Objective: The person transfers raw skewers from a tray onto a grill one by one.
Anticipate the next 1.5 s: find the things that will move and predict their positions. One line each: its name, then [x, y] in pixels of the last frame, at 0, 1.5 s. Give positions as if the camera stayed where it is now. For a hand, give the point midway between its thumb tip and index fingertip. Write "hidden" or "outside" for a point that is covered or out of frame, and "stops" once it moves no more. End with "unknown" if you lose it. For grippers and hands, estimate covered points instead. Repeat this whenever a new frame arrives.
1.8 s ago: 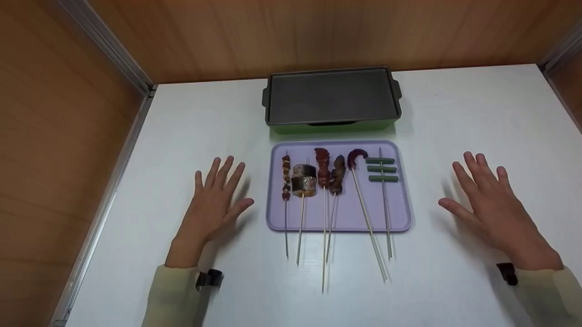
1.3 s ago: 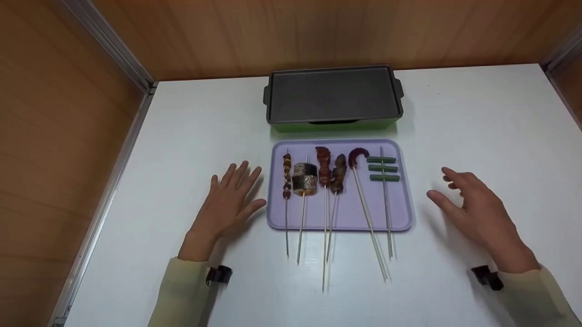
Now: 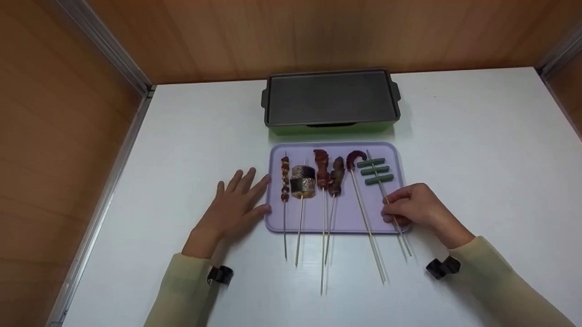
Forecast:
green bean skewer: [379, 180] [382, 110]
right hand: [379, 208] [378, 133]

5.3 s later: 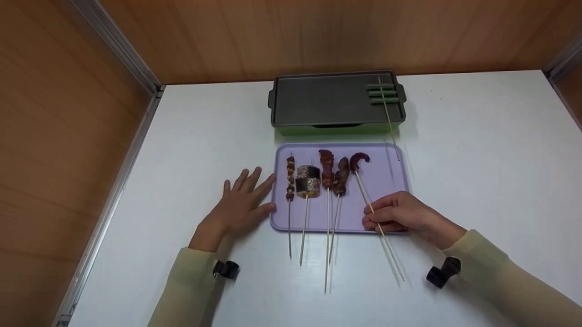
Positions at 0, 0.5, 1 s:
curled octopus tentacle skewer: [355, 171] [351, 158] [348, 113]
right hand: [362, 217] [360, 209] [350, 161]

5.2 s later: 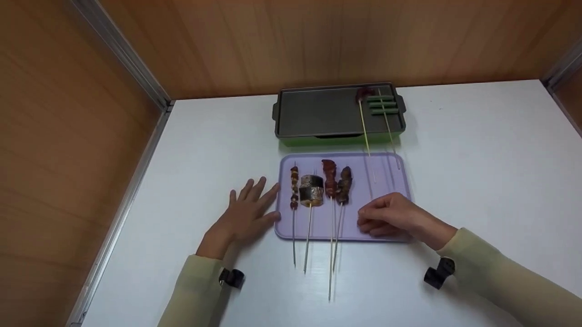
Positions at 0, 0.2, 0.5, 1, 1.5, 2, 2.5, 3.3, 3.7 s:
dark brown meat skewer: [344, 194] [344, 194] [344, 194] [344, 194] [345, 189] [349, 189] [344, 184] [356, 124] [355, 109]
right hand: [355, 215] [346, 220] [335, 224] [334, 229] [346, 222] [355, 218] [354, 217] [358, 155] [355, 136]

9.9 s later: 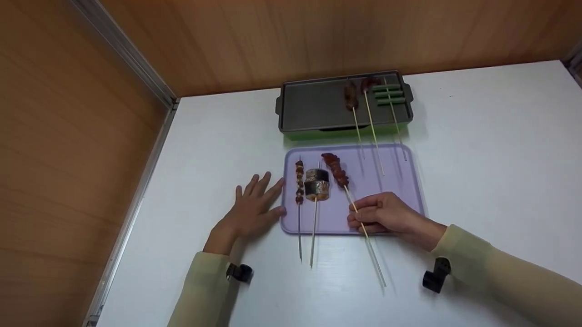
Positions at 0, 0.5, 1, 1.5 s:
red meat skewer: [342, 180] [334, 166] [335, 128] [333, 107]
right hand: [347, 215] [342, 203] [339, 163] [335, 137]

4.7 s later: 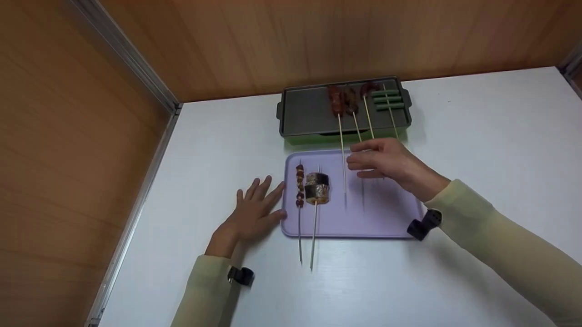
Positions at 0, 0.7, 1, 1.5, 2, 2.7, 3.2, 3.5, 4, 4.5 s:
silver-skinned fish skewer: [316, 194] [316, 194] [316, 194] [316, 194] [317, 193] [320, 187] [326, 185] [323, 186] [303, 173] [320, 128]
right hand: [345, 155] [328, 217] [321, 216] [309, 221] [308, 224] [311, 220] [322, 215] [320, 219] [306, 208] [316, 160]

